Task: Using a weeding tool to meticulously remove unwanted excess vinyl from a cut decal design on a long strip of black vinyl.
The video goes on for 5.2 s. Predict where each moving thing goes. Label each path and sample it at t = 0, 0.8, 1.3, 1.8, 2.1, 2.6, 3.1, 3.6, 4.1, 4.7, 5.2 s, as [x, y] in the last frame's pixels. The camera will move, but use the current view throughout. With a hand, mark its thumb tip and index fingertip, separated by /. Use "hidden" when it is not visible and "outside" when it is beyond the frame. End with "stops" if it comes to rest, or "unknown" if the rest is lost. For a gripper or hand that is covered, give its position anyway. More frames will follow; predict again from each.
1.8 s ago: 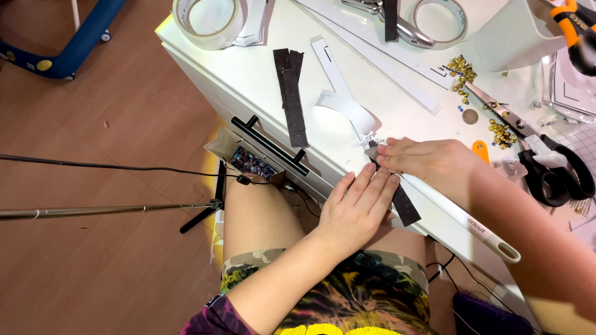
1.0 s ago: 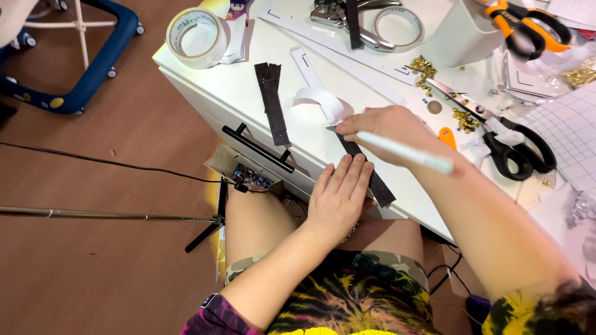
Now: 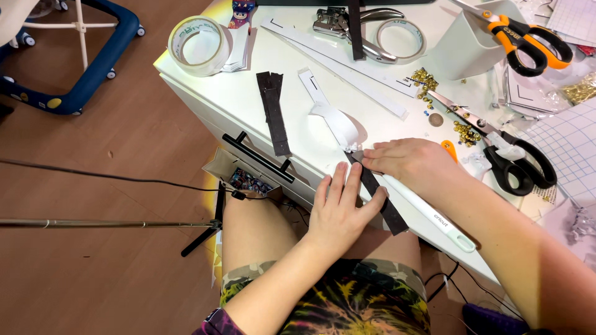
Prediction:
white Cricut spatula tool: [415, 201] [391, 138] [442, 144] [412, 187] [427, 143] [406, 183] [393, 166] [414, 162] [400, 180] [398, 185] [408, 178]
left hand: [377, 194]/[383, 190] [379, 187]/[374, 187] stops
right hand: [381, 169]/[371, 164] [346, 129]/[342, 127] [378, 151]/[368, 143] [375, 160]/[368, 159] [370, 144]/[365, 139] [374, 154]/[366, 154] [359, 140]/[348, 136] [366, 157]/[354, 149] [364, 155]/[357, 153] [367, 155]/[358, 152] [372, 158]/[362, 156]

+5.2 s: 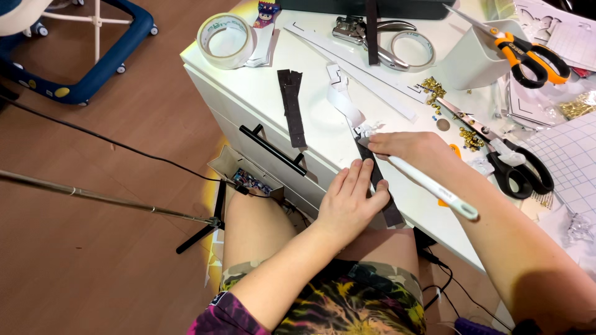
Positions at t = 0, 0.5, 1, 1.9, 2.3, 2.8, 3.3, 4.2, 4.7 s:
white Cricut spatula tool: [416, 176] [404, 168] [411, 178] [412, 176] [414, 172] [404, 182] [398, 121] [428, 193] [418, 191]
long black vinyl strip: [362, 148] [361, 144] [360, 147] [365, 146] [363, 144] [361, 143] [363, 137] [361, 159] [357, 160]
left hand: [385, 184]/[382, 183] [385, 182]/[382, 183] [385, 181]/[382, 181] [389, 182]/[383, 182] [386, 181]/[380, 179] [384, 179]/[377, 182] [383, 176]/[379, 178] [391, 214]/[379, 172] [370, 193]/[365, 169]
right hand: [383, 155]/[373, 154] [375, 143]/[365, 142] [378, 153]/[368, 152] [379, 150]/[365, 153] [382, 148]/[366, 150] [387, 162]/[361, 141] [358, 115]/[352, 114] [388, 166]/[381, 163] [378, 162]/[375, 165]

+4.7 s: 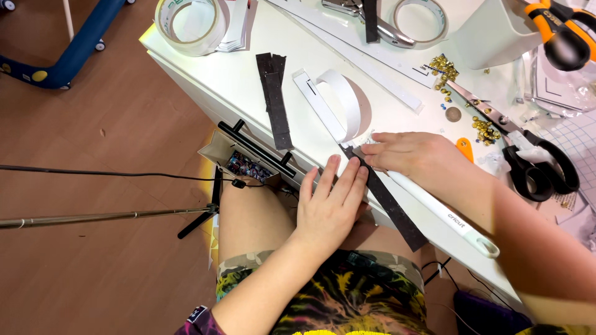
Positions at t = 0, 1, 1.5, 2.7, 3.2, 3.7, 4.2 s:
white Cricut spatula tool: [426, 199] [416, 203] [433, 122] [425, 136] [423, 195] [413, 181] [440, 157]
right hand: [379, 166]/[376, 166] [369, 164]/[364, 162] [366, 145]/[362, 136] [362, 142]/[361, 133] [374, 162]/[367, 159] [374, 146]/[361, 139] [375, 159]/[371, 150]

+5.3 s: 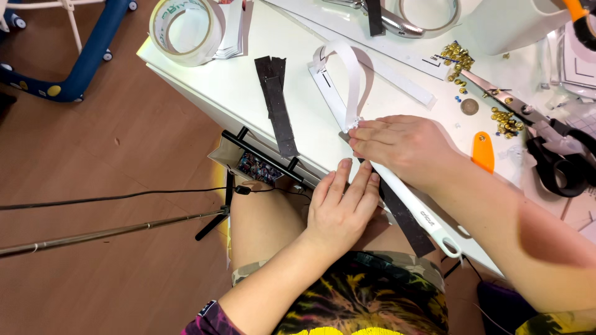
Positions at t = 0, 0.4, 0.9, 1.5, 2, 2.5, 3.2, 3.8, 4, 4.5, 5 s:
white Cricut spatula tool: [402, 193] [411, 121] [431, 186] [456, 106] [415, 175] [399, 162] [428, 172] [410, 174] [392, 176] [441, 123] [419, 160]
long black vinyl strip: [368, 163] [371, 166] [368, 160] [369, 160] [370, 162] [366, 159] [369, 163] [366, 158] [369, 161] [382, 163] [378, 161]
left hand: [378, 189]/[377, 175] [383, 198]/[375, 178] [373, 209]/[376, 166] [381, 209]/[379, 167] [377, 175]/[380, 168] [386, 179]/[374, 168] [385, 186]/[376, 168] [378, 172]/[376, 168] [380, 171]/[378, 166] [376, 216]/[392, 162] [375, 214]/[393, 165]
right hand: [357, 152]/[355, 148] [356, 124]/[358, 120] [377, 166]/[372, 158] [379, 124]/[379, 116] [376, 142]/[372, 141] [366, 130]/[357, 120] [373, 154]/[362, 152] [367, 138]/[362, 137] [363, 148]/[357, 133] [374, 141]/[368, 130] [372, 140]/[367, 138]

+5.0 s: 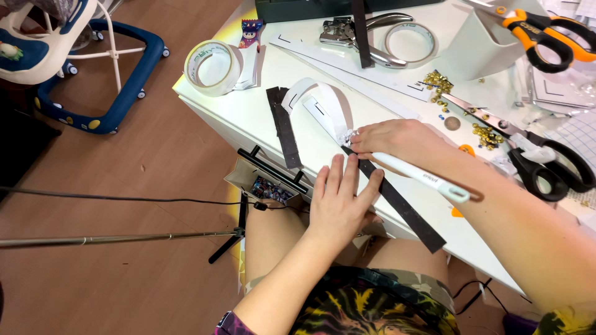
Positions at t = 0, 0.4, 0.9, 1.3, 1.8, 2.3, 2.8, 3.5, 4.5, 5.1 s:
white Cricut spatula tool: [405, 168] [393, 138] [389, 137] [409, 130] [389, 99] [362, 146] [443, 110] [403, 231] [410, 217] [421, 227]
long black vinyl strip: [371, 171] [361, 150] [365, 150] [359, 152] [358, 148] [350, 147] [370, 167] [366, 179] [373, 164] [374, 166]
curled white backing paper strip: [323, 91] [323, 91] [323, 91] [323, 91] [323, 91] [323, 91] [323, 91] [314, 105] [301, 84] [183, 40]
left hand: [372, 222]/[381, 172] [383, 198]/[377, 174] [383, 197]/[375, 173] [386, 211]/[375, 175] [387, 209]/[375, 173] [380, 191]/[373, 173] [405, 223]/[377, 162] [351, 157]/[334, 140] [306, 96]/[297, 102] [168, 28]/[179, 57]
right hand: [363, 153]/[360, 151] [364, 152]/[355, 152] [352, 142]/[345, 138] [365, 159]/[357, 156] [359, 140]/[355, 138] [355, 149]/[349, 145] [371, 121]/[367, 112] [377, 180]/[376, 177] stops

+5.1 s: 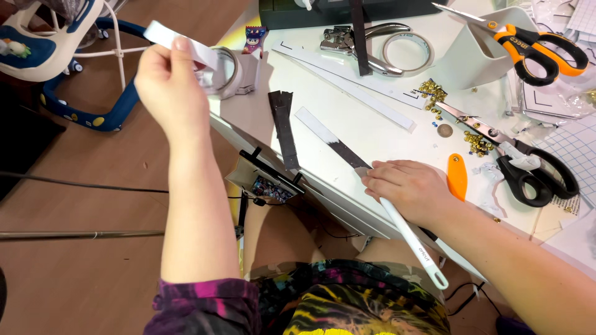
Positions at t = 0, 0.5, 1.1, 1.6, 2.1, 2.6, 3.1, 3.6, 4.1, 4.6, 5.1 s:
white Cricut spatula tool: [403, 228] [403, 230] [364, 216] [339, 179] [322, 199] stops
long black vinyl strip: [366, 171] [359, 191] [353, 136] [350, 140] [346, 155] stops
curled white backing paper strip: [191, 48] [266, 109] [260, 162] [270, 171] [272, 171] [302, 200] [307, 221] [312, 243] [317, 267] hidden hidden
left hand: [177, 38]/[187, 65] [249, 96]/[258, 114] [248, 150]/[256, 150] [274, 159]/[276, 143] [270, 166]/[300, 173] [293, 173]/[308, 155] [245, 186]/[268, 141] [295, 167]/[315, 172] [301, 171]/[293, 143] [280, 187]/[317, 210] [333, 201]/[320, 156]
right hand: [371, 187]/[367, 182] [368, 188]/[363, 174] [369, 152]/[370, 132] [382, 132]/[381, 124] [357, 131]/[354, 123] [303, 172]/[284, 138] [276, 307]/[256, 204] [305, 269]/[296, 171] [315, 215]/[324, 135] [332, 190]/[301, 157] [323, 223]/[311, 144]

